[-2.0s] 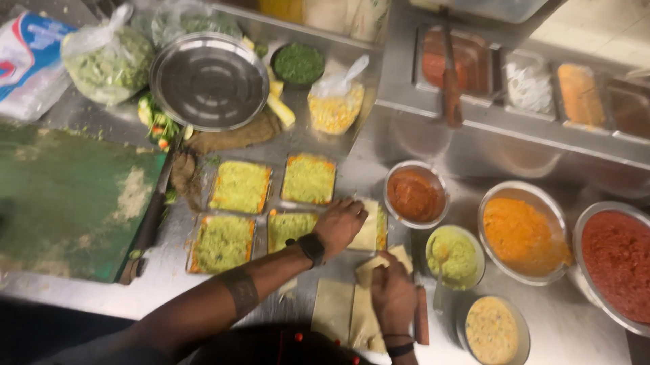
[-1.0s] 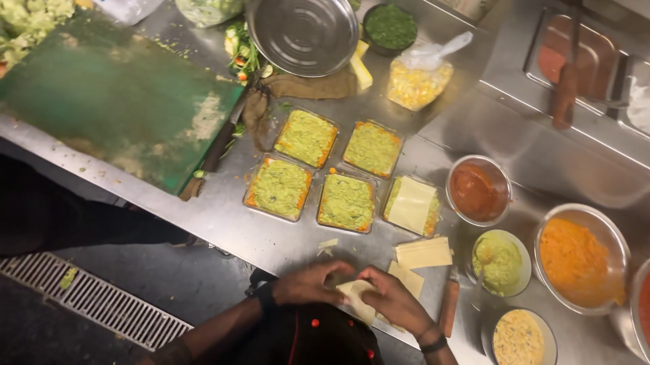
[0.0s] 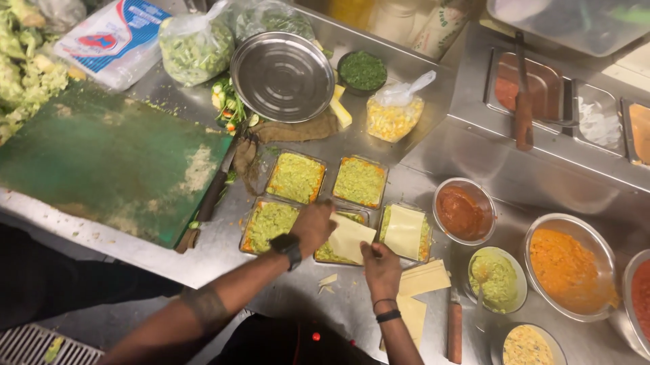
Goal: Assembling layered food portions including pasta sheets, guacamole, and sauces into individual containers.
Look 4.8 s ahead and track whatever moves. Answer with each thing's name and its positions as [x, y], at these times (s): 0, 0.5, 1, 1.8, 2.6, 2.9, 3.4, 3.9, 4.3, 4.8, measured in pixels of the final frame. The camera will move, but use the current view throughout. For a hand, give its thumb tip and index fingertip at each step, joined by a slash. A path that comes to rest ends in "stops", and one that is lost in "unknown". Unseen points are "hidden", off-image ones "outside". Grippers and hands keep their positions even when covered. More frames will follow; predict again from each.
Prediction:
pale pasta sheet: [410, 318] [410, 318] [410, 318] [416, 333] [408, 317] [416, 343] [356, 283] [283, 230] [279, 229] [273, 225]
left hand: [336, 225]/[332, 212] [332, 237]/[331, 225] [322, 251]/[323, 239] [408, 325]/[408, 297] [406, 327]/[405, 305] [415, 362]/[417, 336] [357, 308]/[361, 293] [260, 226]/[254, 221] [242, 223]/[248, 211] [272, 241]/[273, 229]
right hand: [363, 243]/[364, 250] [366, 244]/[374, 242] [370, 255]/[369, 233] [428, 335]/[435, 314] [415, 332]/[421, 317] [430, 354]/[421, 339] [374, 289]/[371, 270] [286, 232]/[296, 235] [280, 224]/[285, 218] [338, 255]/[341, 244]

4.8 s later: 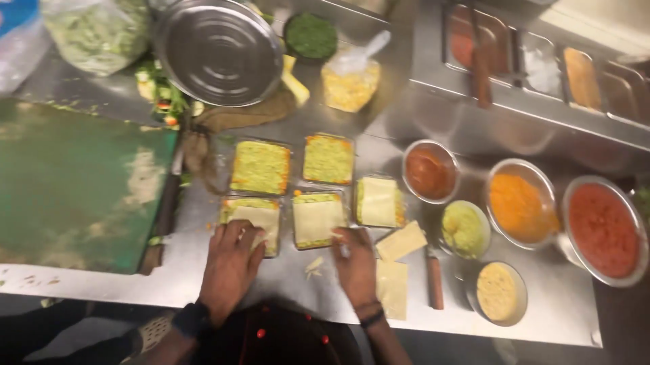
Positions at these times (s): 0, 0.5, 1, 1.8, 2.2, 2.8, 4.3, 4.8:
pale pasta sheet: [391, 288] [391, 288] [401, 287] [402, 278] [397, 278] [265, 173] [266, 173] [271, 167]
left hand: [266, 248]/[264, 234] [383, 300]/[383, 288] [392, 291]/[392, 276] [396, 283]/[396, 268] [397, 305]/[402, 294] [252, 168]/[245, 160] [229, 165]/[227, 161] [238, 174]/[237, 173]
right hand: [335, 243]/[335, 231] [413, 279]/[419, 270] [415, 272]/[418, 267] [410, 291]/[407, 278] [411, 276]/[405, 268] [284, 172]/[287, 168] [272, 174]/[275, 159] [293, 173]/[294, 159]

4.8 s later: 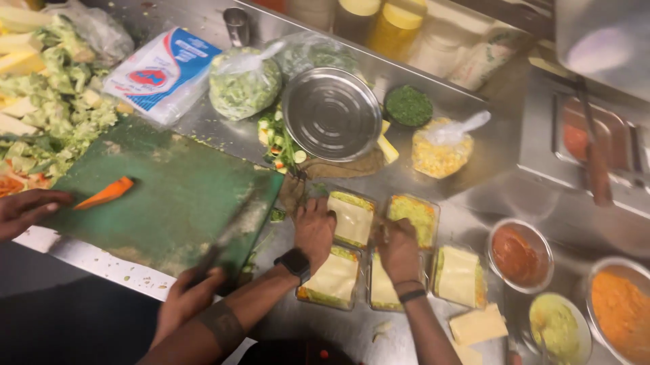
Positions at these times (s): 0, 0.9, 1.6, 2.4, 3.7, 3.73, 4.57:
pale pasta sheet: [468, 356] outside [434, 270] [403, 225] [422, 215] [415, 219] [415, 219]
metal spoon: [534, 340] [534, 340] [534, 340] [534, 340] [534, 340] [534, 340] [547, 341]
left hand: [328, 225]/[326, 224] outside [433, 274]/[423, 270] [416, 205]/[417, 200] [451, 246]/[449, 231] [456, 252]/[453, 237] outside
right hand: [379, 235]/[382, 222] outside [466, 278]/[460, 273] [415, 239]/[410, 242] [549, 330]/[594, 340] [558, 342]/[604, 358] outside

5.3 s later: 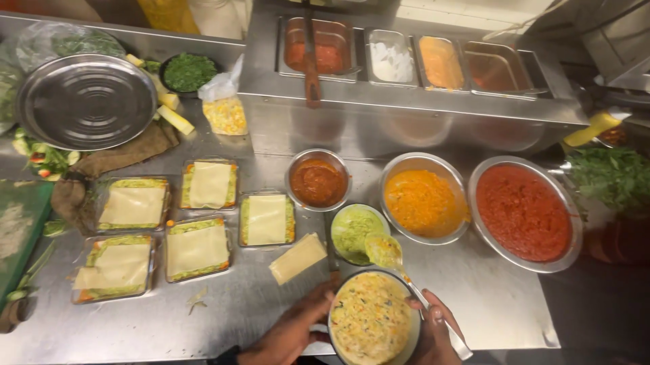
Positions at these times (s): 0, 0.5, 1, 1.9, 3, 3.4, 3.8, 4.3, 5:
bowl of creamy vegetable sauce: [373, 317] [174, 292] [4, 265] outside outside outside outside outside outside
metal spoon: [408, 284] [322, 275] [255, 269] [182, 247] [174, 259] [217, 258] [178, 252] [142, 293] [167, 288]
left hand: [336, 314]/[345, 291] [144, 274]/[214, 252] [15, 260]/[83, 235] outside/[16, 229] outside/[13, 240] outside/[15, 244] outside outside outside

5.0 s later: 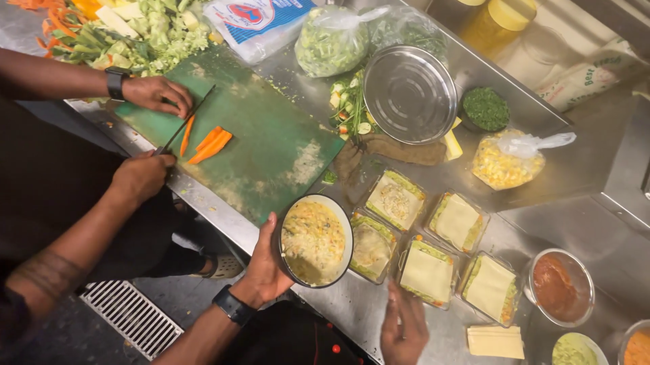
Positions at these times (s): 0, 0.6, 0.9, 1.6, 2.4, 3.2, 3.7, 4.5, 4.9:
bowl of creamy vegetable sauce: [315, 240] [387, 258] [400, 251] [383, 242] [415, 257] [431, 257] [432, 263] [432, 246] [411, 228]
metal spoon: [394, 294] [390, 296] [408, 309] [469, 300] [399, 313] [524, 342] [469, 308] [416, 311] [483, 268]
left hand: [271, 213]/[313, 216] [355, 219]/[390, 231] [366, 222]/[396, 226] [343, 206]/[378, 217] [381, 219]/[411, 228] [395, 224]/[420, 231] [394, 220]/[423, 232] [411, 222]/[424, 213] [371, 205]/[402, 208]
right hand: [401, 303]/[403, 293] [408, 325]/[406, 310] [436, 341]/[423, 326] [465, 347]/[467, 336] [411, 349]/[415, 331] outside/[528, 357] [477, 352]/[480, 337] [438, 338]/[428, 327] [510, 309]/[489, 296]

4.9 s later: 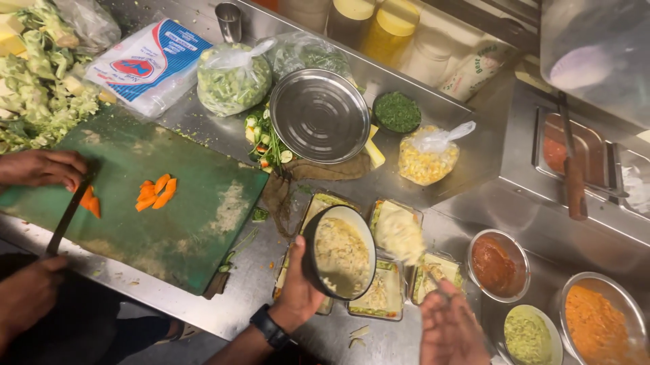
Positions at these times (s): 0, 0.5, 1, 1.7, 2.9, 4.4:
bowl of creamy vegetable sauce: [340, 252] [337, 259] [342, 267] [323, 279] outside outside
metal spoon: [424, 266] [428, 247] [361, 319] [411, 252] [483, 310] [387, 235]
left hand: [297, 239]/[333, 230] [291, 234]/[329, 229] [307, 237]/[342, 239] [274, 246]/[321, 249] outside [268, 231]/[277, 231]
right hand: [451, 301]/[435, 290] [432, 286]/[431, 269] [385, 345]/[384, 337] [422, 270]/[420, 257] [515, 342]/[495, 322] [394, 251]/[384, 258]

